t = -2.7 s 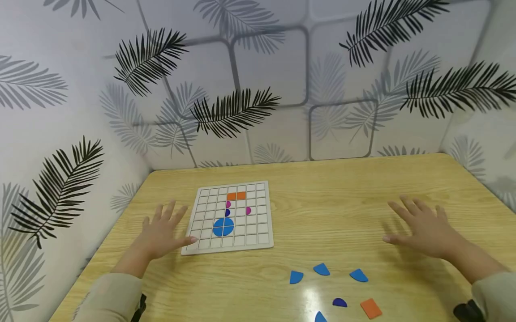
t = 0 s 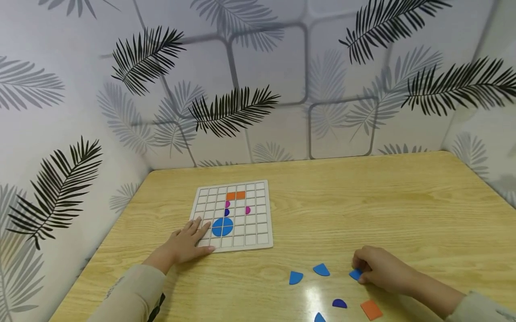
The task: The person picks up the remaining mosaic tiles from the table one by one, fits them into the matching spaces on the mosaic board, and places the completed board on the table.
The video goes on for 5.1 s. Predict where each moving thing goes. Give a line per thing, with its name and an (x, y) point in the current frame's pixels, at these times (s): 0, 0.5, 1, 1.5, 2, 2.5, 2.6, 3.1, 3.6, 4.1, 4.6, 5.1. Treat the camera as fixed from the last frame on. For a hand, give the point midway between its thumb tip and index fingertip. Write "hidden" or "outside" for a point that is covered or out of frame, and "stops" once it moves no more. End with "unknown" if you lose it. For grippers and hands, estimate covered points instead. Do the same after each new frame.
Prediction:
blue quarter-circle tile: (356, 275) (355, 274) (354, 272) (337, 257) (309, 242) (289, 236) (285, 236) (273, 229) (262, 227) (256, 225) (252, 227) (250, 229)
right hand: (349, 267) (348, 265) (347, 262) (333, 247) (307, 234) (288, 228) (286, 228) (274, 221) (263, 219) (256, 217) (253, 218) (251, 221)

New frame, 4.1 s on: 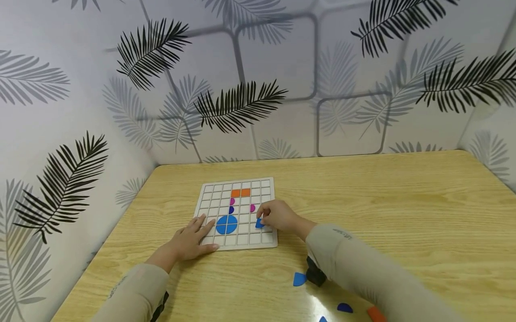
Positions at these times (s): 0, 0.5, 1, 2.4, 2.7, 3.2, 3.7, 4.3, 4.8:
right hand: (261, 216) (258, 217) (256, 220) (254, 220) (254, 220) (257, 221) (258, 220) (267, 224) (283, 228)

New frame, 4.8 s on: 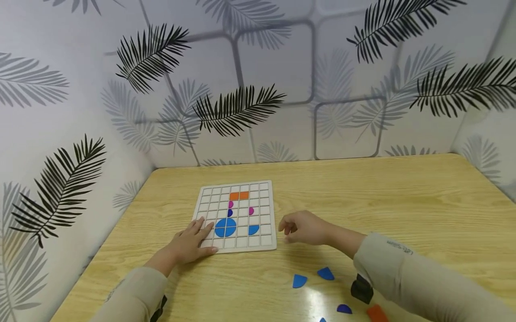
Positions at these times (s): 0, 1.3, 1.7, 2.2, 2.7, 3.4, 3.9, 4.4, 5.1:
blue quarter-circle tile: (326, 274) (326, 274) (325, 274) (325, 275) (326, 275) (321, 261) (308, 252) (294, 241) (270, 227)
right hand: (282, 230) (323, 261) (323, 266) (323, 265) (323, 262) (318, 251) (305, 241) (293, 231) (271, 219)

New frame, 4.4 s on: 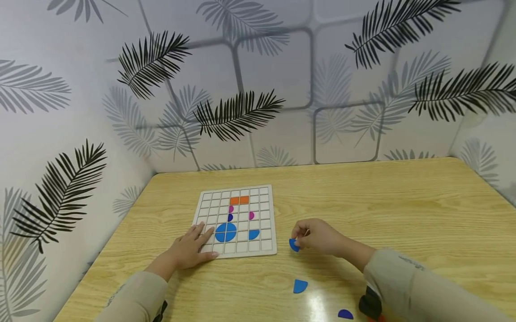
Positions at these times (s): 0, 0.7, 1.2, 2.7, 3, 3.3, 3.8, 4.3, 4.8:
blue quarter-circle tile: (294, 245) (270, 231) (256, 228) (243, 233) stops
right hand: (293, 235) (271, 223) (258, 220) (245, 226) (245, 227) (245, 227) (246, 224) (253, 231) (269, 239)

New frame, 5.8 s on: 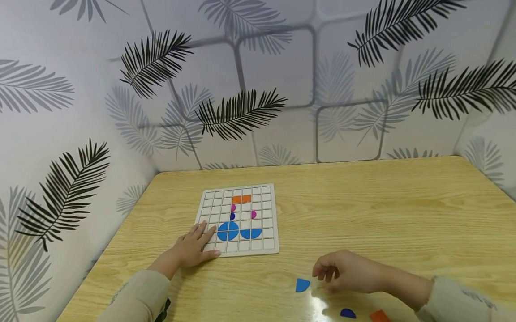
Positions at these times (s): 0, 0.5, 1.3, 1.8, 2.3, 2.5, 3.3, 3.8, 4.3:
blue quarter-circle tile: hidden hidden hidden hidden hidden hidden hidden (309, 301) (283, 276)
right hand: (315, 275) (320, 302) (319, 310) (317, 310) (316, 312) (318, 313) (318, 307) (305, 284) (284, 262)

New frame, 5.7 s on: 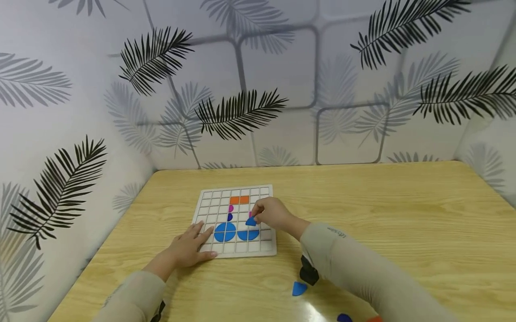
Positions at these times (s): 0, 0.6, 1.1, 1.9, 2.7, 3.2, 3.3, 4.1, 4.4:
right hand: (256, 214) (248, 213) (246, 216) (246, 217) (255, 227) (275, 241) (279, 244) (299, 275) (293, 278)

